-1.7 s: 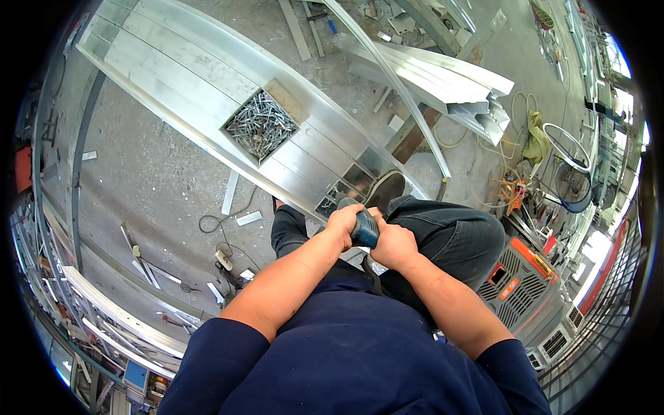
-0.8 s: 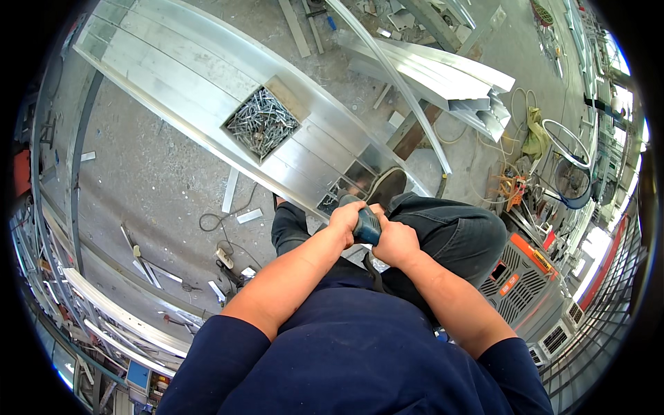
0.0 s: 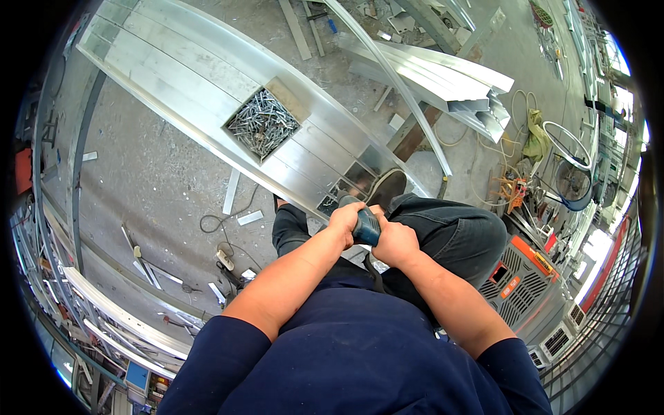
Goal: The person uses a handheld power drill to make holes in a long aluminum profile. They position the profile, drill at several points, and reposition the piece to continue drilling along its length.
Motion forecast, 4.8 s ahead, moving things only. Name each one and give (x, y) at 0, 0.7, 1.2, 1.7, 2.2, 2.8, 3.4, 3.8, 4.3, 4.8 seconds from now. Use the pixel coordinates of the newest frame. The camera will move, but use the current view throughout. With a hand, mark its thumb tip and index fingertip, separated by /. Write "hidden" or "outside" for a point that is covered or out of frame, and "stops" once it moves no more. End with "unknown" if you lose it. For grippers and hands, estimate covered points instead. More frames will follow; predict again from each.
teal corded power drill: (363, 222) (363, 222) (360, 219) (370, 222) (382, 216) (380, 206) stops
left hand: (362, 202)/(363, 209) (361, 201)/(363, 209) (359, 201)/(361, 209) (372, 201)/(370, 211) (387, 194)/(384, 204) (381, 187)/(380, 196) stops
right hand: (379, 247)/(381, 223) (378, 246)/(379, 221) (377, 244)/(377, 217) (386, 252)/(386, 213) (393, 245)/(398, 212) (385, 234)/(396, 203) (382, 231)/(393, 207) stops

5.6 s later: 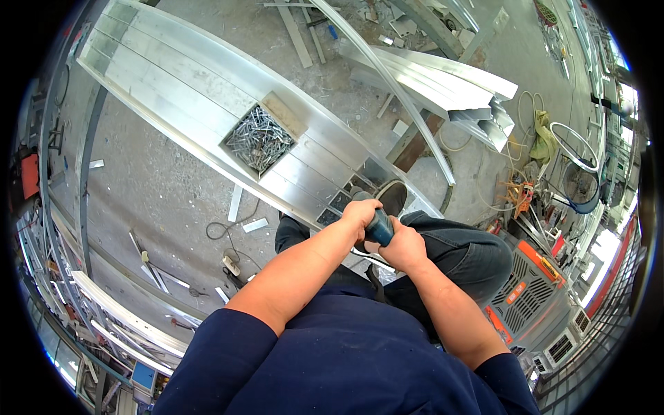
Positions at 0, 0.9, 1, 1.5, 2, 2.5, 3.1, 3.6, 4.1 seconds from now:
teal corded power drill: (377, 222) (377, 222) (377, 220) (378, 220) (379, 220) (374, 216) (407, 214) (402, 199) (401, 198)
left hand: (381, 201)/(377, 210) (381, 201)/(379, 209) (381, 200)/(379, 209) (381, 199)/(378, 208) (380, 198)/(378, 208) (378, 198)/(376, 205) (412, 192)/(408, 204) (407, 176)/(406, 189) (406, 176)/(405, 186)
right hand: (381, 247)/(389, 223) (379, 246)/(391, 220) (383, 246)/(390, 220) (378, 246)/(392, 221) (378, 247)/(392, 218) (376, 244)/(390, 215) (408, 241)/(415, 219) (406, 225)/(410, 202) (404, 222)/(411, 203)

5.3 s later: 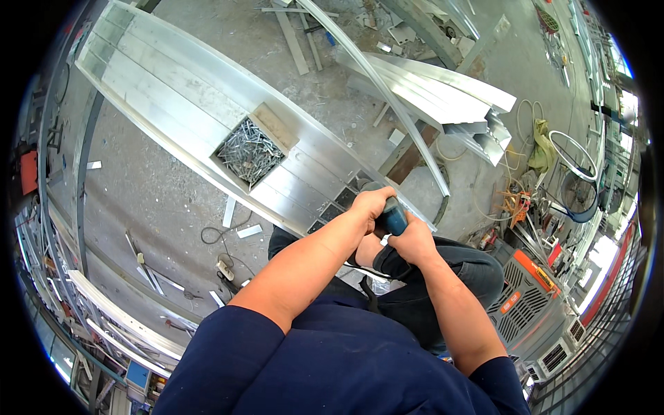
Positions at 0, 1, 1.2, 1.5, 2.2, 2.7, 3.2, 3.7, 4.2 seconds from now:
right hand: (390, 238)/(399, 217) (389, 238)/(398, 217) (389, 238)/(398, 217) (388, 238)/(398, 218) (389, 238)/(398, 217) (389, 237)/(398, 217) (389, 237)/(398, 216) (389, 235)/(395, 214) (403, 244)/(407, 226)

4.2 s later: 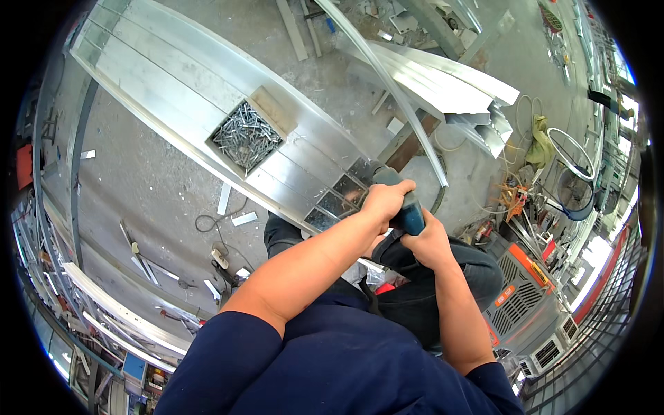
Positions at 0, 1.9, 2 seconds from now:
teal corded power drill: (405, 205) (363, 237) (359, 234)
left hand: (412, 181)/(404, 193) (288, 278)/(280, 266) (284, 278)/(276, 266)
right hand: (406, 234)/(411, 215) (340, 257)/(333, 258) (333, 255)/(326, 255)

